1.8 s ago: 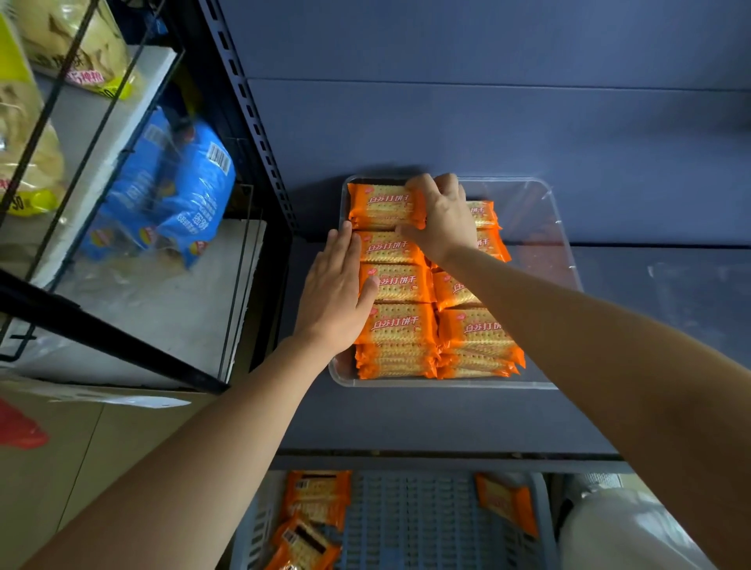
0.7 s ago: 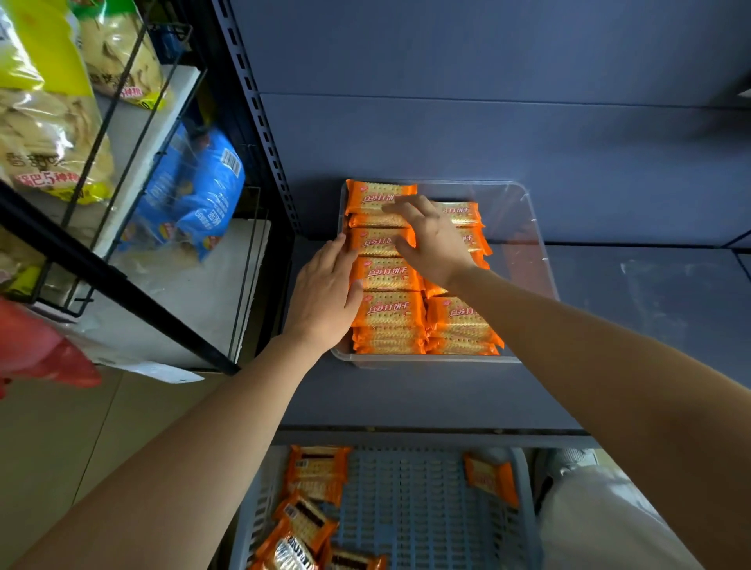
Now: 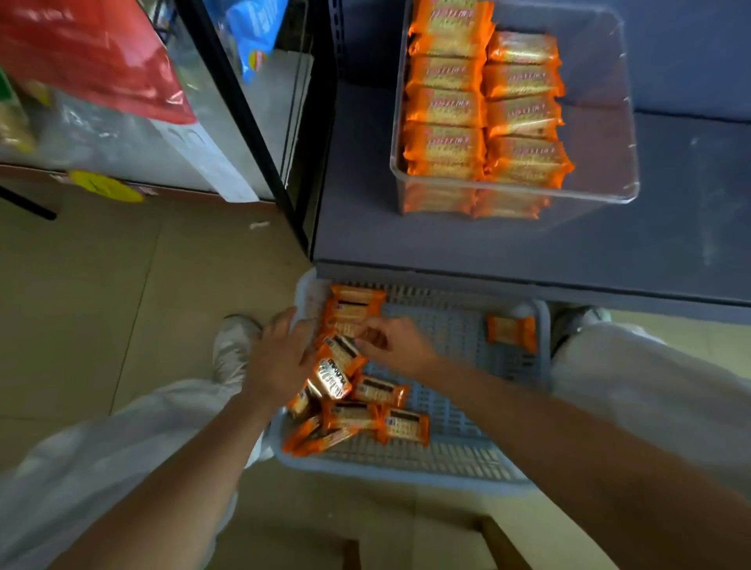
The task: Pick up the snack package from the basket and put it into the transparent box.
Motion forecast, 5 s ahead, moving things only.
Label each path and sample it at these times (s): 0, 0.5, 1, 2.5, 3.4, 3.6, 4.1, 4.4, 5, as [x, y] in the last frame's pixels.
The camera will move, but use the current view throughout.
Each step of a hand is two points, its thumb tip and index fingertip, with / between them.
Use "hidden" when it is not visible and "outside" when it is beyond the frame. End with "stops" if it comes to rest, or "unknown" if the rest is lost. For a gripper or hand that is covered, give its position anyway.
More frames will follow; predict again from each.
orange cracker packet: [379, 391] [383, 388] [378, 385] [385, 364] [394, 363] [393, 362] [394, 350] [394, 356] [405, 354]
orange cracker packet: [404, 425] [404, 425] [404, 425] [432, 365] [456, 350] [459, 343] [458, 343] [452, 346] [432, 339]
left hand: [314, 345]/[310, 325] [312, 373]/[305, 342] [359, 379]/[355, 370] [373, 361]/[372, 357] [380, 359]/[384, 336] [381, 361]/[397, 354] [380, 350]/[377, 342] [395, 368]/[399, 357] [416, 348]/[411, 344]
right hand: [358, 342]/[357, 339] [353, 429]/[351, 398] [389, 376]/[382, 373] [441, 360]/[436, 337] [464, 343]/[461, 324] [464, 357]/[460, 329] [459, 348]/[463, 335] [450, 358]/[456, 351] [437, 354]/[427, 344]

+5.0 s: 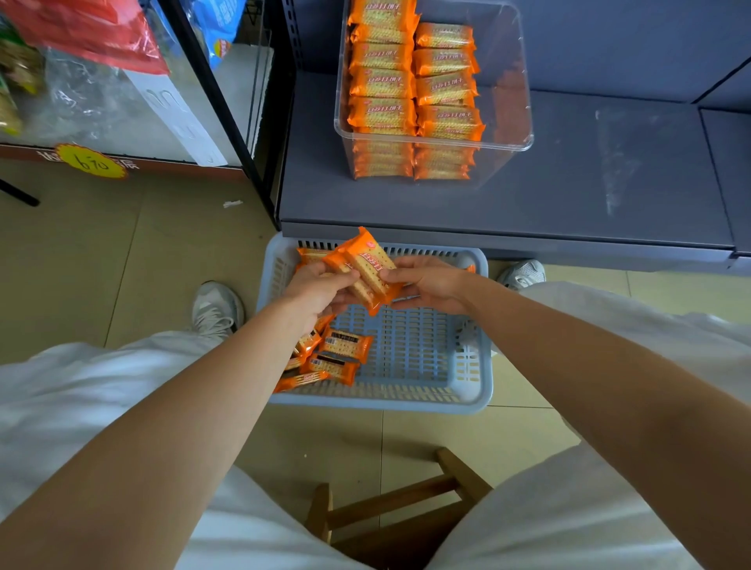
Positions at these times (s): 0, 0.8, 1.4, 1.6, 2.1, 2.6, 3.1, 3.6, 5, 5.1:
orange cracker packet: [354, 282] [380, 245] [399, 64] [389, 50] [377, 50] [379, 55] [379, 55] hidden hidden hidden
orange cracker packet: [373, 263] [383, 227] [408, 59] [396, 51] [380, 48] stops
orange cracker packet: [345, 344] [345, 344] [345, 344] [345, 344] [345, 344] [345, 344] [345, 344] [342, 342] [326, 301] [325, 308]
left hand: [360, 271]/[357, 270] [366, 227]/[353, 194] [353, 74]/[346, 54] [362, 83]/[346, 50] [369, 88]/[353, 53] [359, 83]/[351, 58] [295, 251]/[300, 244] [286, 317]/[275, 291] [313, 305]/[315, 297] [311, 304]/[314, 301]
right hand: [378, 276]/[373, 274] [392, 236]/[396, 209] [415, 81]/[423, 35] [406, 68]/[412, 23] [392, 58]/[399, 22] [388, 50]/[397, 11] [328, 237]/[327, 238] [348, 348]/[352, 328] [346, 298]/[347, 295] [342, 301]/[340, 297]

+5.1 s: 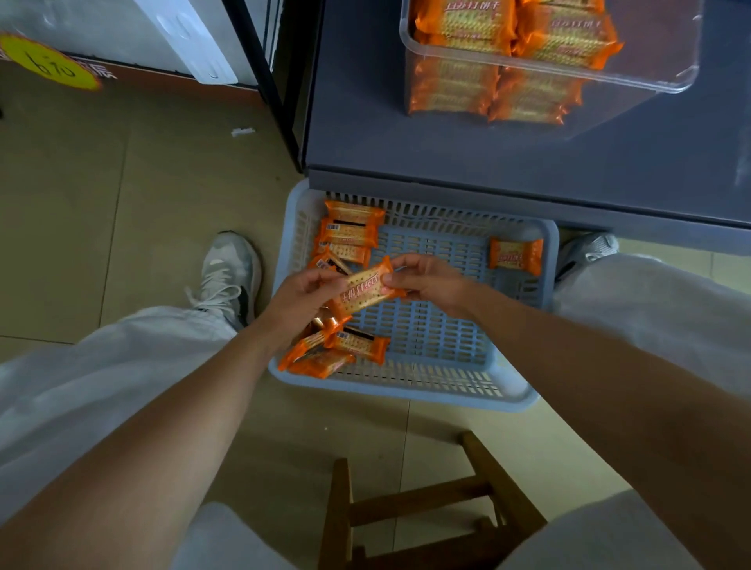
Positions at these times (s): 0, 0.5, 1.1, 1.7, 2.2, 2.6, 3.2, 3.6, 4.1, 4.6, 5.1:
orange cracker packet: [363, 289] [351, 292] [311, 308] [312, 307] [327, 301] [335, 295] [358, 295] [369, 279] [375, 282] [415, 273] [471, 145]
orange cracker packet: [359, 343] [359, 343] [349, 340] [370, 337] [394, 311] [408, 275] [410, 269] [428, 240] [416, 252] [423, 254] [474, 119]
left hand: [346, 283]/[349, 278] [353, 285]/[352, 283] [296, 299]/[293, 298] [299, 296]/[296, 293] [311, 287]/[306, 289] [323, 286]/[314, 276] [356, 287]/[354, 270] [361, 274]/[361, 257] [389, 268]/[374, 251] [403, 257]/[393, 222] [444, 117]/[441, 82]
right hand: [382, 280]/[379, 274] [364, 293]/[358, 279] [362, 360]/[355, 360] [375, 342]/[370, 338] [418, 288]/[403, 295] [422, 300]/[420, 259] [415, 300]/[428, 225] [418, 276]/[425, 244] [431, 259]/[436, 229] [429, 271]/[429, 217] [480, 166]/[495, 87]

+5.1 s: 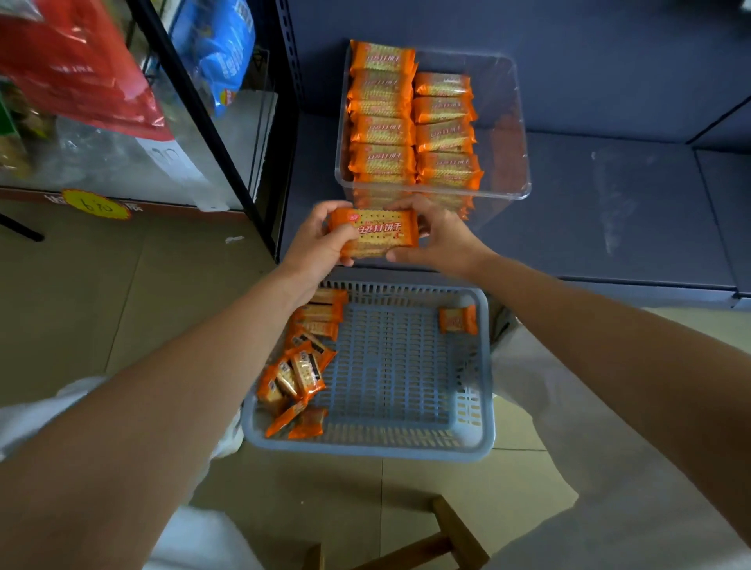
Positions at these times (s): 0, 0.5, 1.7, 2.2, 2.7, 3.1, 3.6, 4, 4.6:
orange cracker packet: [373, 243] [391, 120] [375, 127] hidden hidden hidden hidden hidden hidden
orange cracker packet: [374, 228] [398, 110] [381, 110] stops
orange cracker packet: [306, 371] [306, 371] [306, 371] [305, 368] [310, 366] [315, 359] [310, 350] [309, 340] [297, 351]
left hand: [358, 228]/[356, 207] [357, 150]/[349, 126] [305, 249]/[313, 239] [266, 383]/[265, 353] [268, 378]/[269, 350] [269, 376]/[273, 348] [303, 351]/[301, 346] [307, 349]/[296, 340] [284, 359]/[276, 348]
right hand: [386, 255]/[388, 209] [402, 133]/[416, 96] [331, 222]/[334, 224] [305, 379]/[298, 362] [305, 379]/[310, 360] [319, 362]/[321, 347] [325, 351]/[318, 337] [322, 353]/[319, 339] [309, 346]/[317, 337]

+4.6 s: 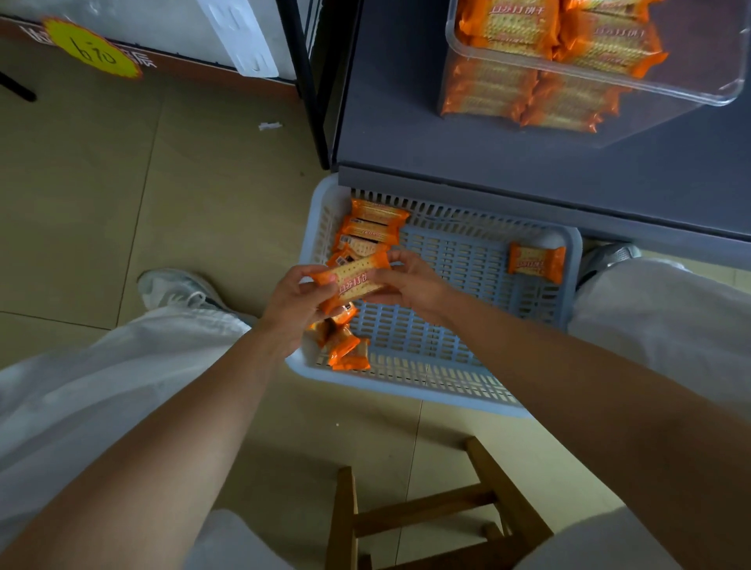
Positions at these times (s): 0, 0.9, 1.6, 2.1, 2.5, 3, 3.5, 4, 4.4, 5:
orange cracker packet: [353, 279] [317, 280] [386, 282] [429, 271] [460, 210] outside outside [515, 16] [515, 16] hidden
orange cracker packet: [343, 346] [377, 316] [421, 268] [431, 250] [451, 187] outside outside [514, 9] stops
left hand: [338, 286]/[330, 272] [303, 281]/[290, 269] [367, 269]/[359, 252] [426, 256]/[419, 241] [443, 192]/[445, 186] outside [500, 45]/outside [487, 42]/outside [354, 230]/[350, 200] [328, 284]/[320, 252]
right hand: [369, 275]/[376, 264] [396, 320]/[390, 298] [429, 270]/[424, 248] [446, 260]/[441, 227] [476, 227]/[486, 152] [584, 13]/outside [544, 13]/outside outside [398, 230]/[392, 228] [362, 301]/[365, 291]

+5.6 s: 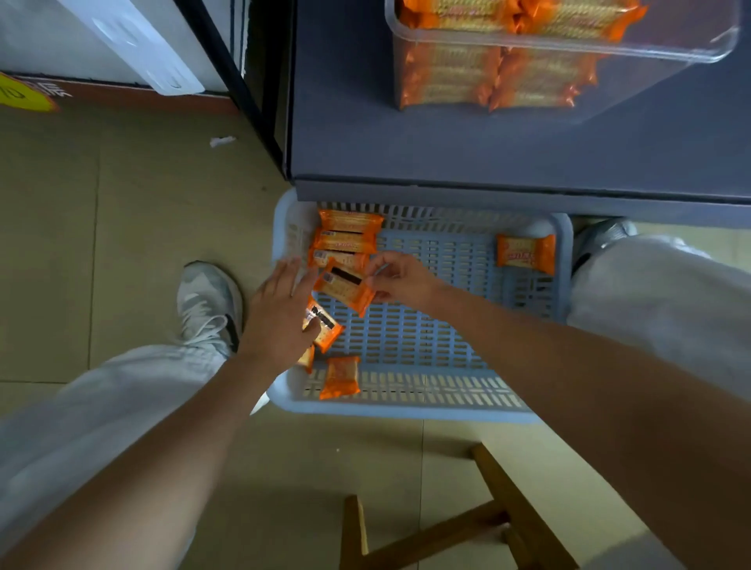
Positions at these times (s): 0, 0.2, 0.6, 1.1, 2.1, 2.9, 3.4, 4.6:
orange cracker packet: [346, 286] [357, 292] [368, 281] [374, 295] [310, 292] [333, 287] [350, 273] [445, 231]
orange cracker packet: [345, 242] [345, 242] [345, 242] [345, 242] [351, 243] [386, 260] [412, 267] [443, 210]
left hand: [314, 320]/[311, 270] [345, 303]/[347, 276] [349, 293]/[345, 281] [366, 299]/[364, 294] [296, 286]/[295, 284] [321, 285]/[312, 272] [346, 280]/[336, 259] [427, 221]/[428, 216]
right hand: [367, 281]/[367, 278] [382, 272]/[379, 275] [392, 271]/[395, 271] [380, 294]/[380, 273] [371, 272]/[366, 257] [400, 261]/[393, 247] [425, 265]/[418, 261] [468, 252]/[475, 165]

